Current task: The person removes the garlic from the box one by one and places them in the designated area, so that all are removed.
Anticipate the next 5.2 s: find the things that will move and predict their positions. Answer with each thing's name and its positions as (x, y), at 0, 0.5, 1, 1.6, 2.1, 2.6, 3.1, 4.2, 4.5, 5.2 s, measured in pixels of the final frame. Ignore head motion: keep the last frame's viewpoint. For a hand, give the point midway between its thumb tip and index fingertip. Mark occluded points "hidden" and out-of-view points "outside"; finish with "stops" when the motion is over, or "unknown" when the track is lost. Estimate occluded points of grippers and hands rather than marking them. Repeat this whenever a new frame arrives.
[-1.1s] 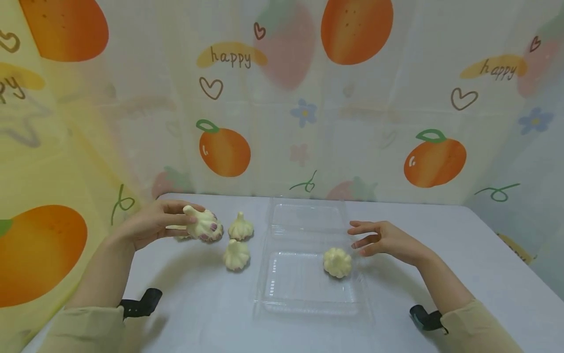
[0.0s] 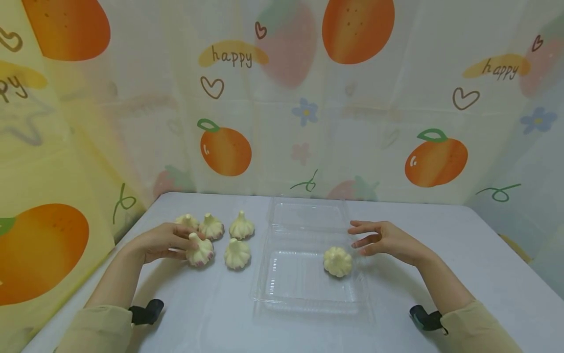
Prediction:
left hand: (198, 242) (197, 247) (199, 243) (197, 230) (237, 202) (316, 238) (336, 252) (334, 263) (334, 263) (332, 250)

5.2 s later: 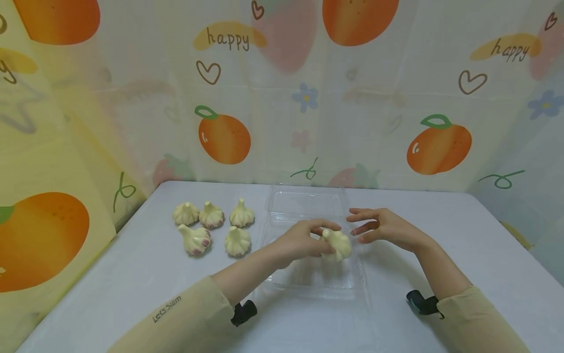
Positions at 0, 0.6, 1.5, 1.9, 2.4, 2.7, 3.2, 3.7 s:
white garlic bulb: (336, 244) (302, 218) (208, 191) (169, 192) (153, 217) (159, 234) (165, 238) (169, 240)
left hand: (331, 240) (298, 213) (206, 185) (163, 187) (148, 211) (157, 227) (167, 232) (168, 232)

